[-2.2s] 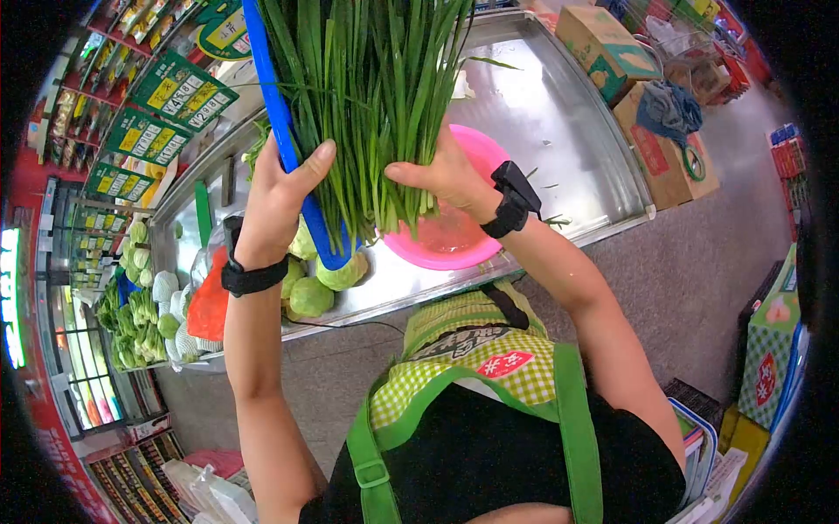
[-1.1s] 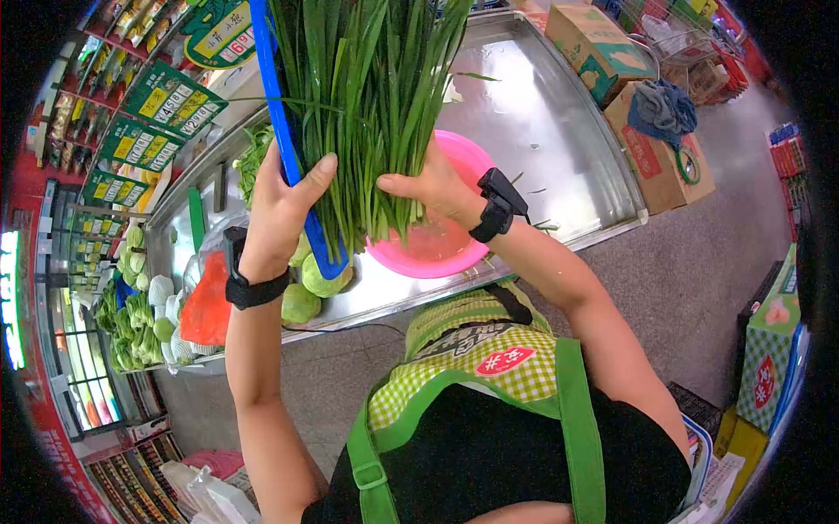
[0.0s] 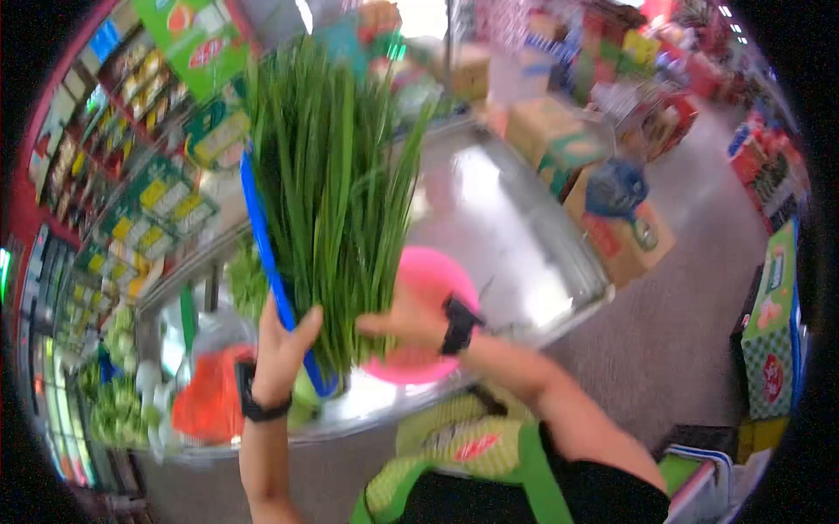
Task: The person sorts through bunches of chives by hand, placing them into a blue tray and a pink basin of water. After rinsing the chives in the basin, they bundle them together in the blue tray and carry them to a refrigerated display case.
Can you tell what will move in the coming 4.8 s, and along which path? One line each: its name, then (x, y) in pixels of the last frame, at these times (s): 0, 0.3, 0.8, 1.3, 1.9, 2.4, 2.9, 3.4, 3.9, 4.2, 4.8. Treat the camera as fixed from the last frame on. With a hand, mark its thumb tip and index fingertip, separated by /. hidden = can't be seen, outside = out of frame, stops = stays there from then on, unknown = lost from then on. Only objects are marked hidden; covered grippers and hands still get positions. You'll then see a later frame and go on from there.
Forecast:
blue plastic tray: (270, 269) (267, 285) (268, 280) (269, 278) (279, 278) (277, 285) (277, 289) (270, 303) (254, 319) (260, 346) (310, 379)
bunch of green chives: (333, 216) (321, 226) (320, 224) (321, 230) (336, 222) (329, 227) (328, 231) (320, 243) (296, 262) (285, 300) (314, 327)
left hand: (319, 307)/(303, 271) (313, 322)/(299, 293) (312, 318)/(299, 290) (315, 318)/(304, 292) (329, 320)/(314, 292) (326, 326)/(311, 300) (326, 330)/(310, 303) (315, 339)/(301, 314) (288, 352)/(275, 327) (283, 353)/(284, 333) (302, 368)/(316, 356)
right hand: (358, 324)/(359, 265) (348, 331)/(355, 268) (349, 324)/(357, 263) (351, 326)/(361, 261) (362, 327)/(375, 260) (360, 331)/(371, 259) (360, 334)/(369, 267) (353, 340)/(355, 282) (327, 354)/(330, 297) (321, 354)/(337, 290) (350, 353)/(358, 321)

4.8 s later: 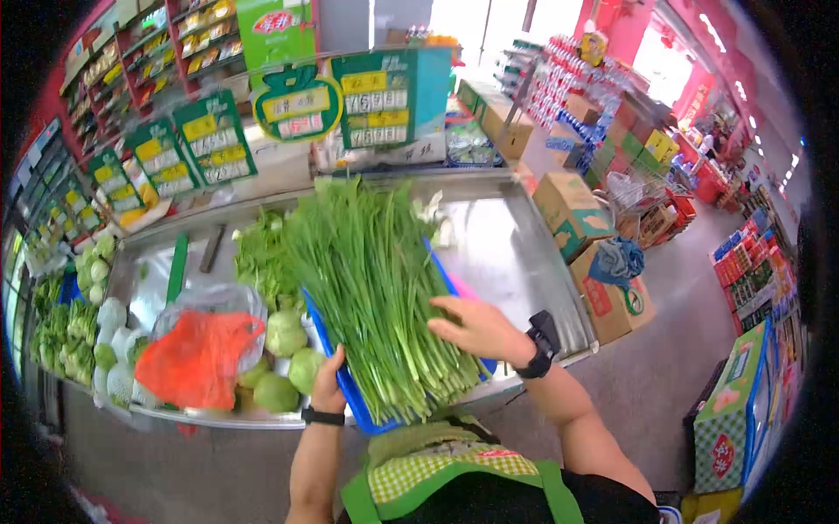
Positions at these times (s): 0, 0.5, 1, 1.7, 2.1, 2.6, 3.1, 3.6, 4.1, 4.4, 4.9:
blue plastic tray: (343, 360) (367, 378) (372, 379) (252, 482) (177, 478) (101, 477) (67, 455) hidden hidden hidden hidden
bunch of green chives: (380, 301) (391, 307) (359, 338) (235, 461) (161, 462) (91, 465) (61, 445) hidden hidden hidden hidden
left hand: (340, 346)/(356, 338) (344, 353)/(360, 343) (303, 388)/(329, 372) outside outside outside unknown
right hand: (435, 326)/(439, 301) (479, 288)/(467, 287) (439, 328)/(425, 336) (288, 456)/(282, 460) (188, 451)/(192, 456) (96, 450)/(101, 455) (62, 433)/(66, 438) unknown

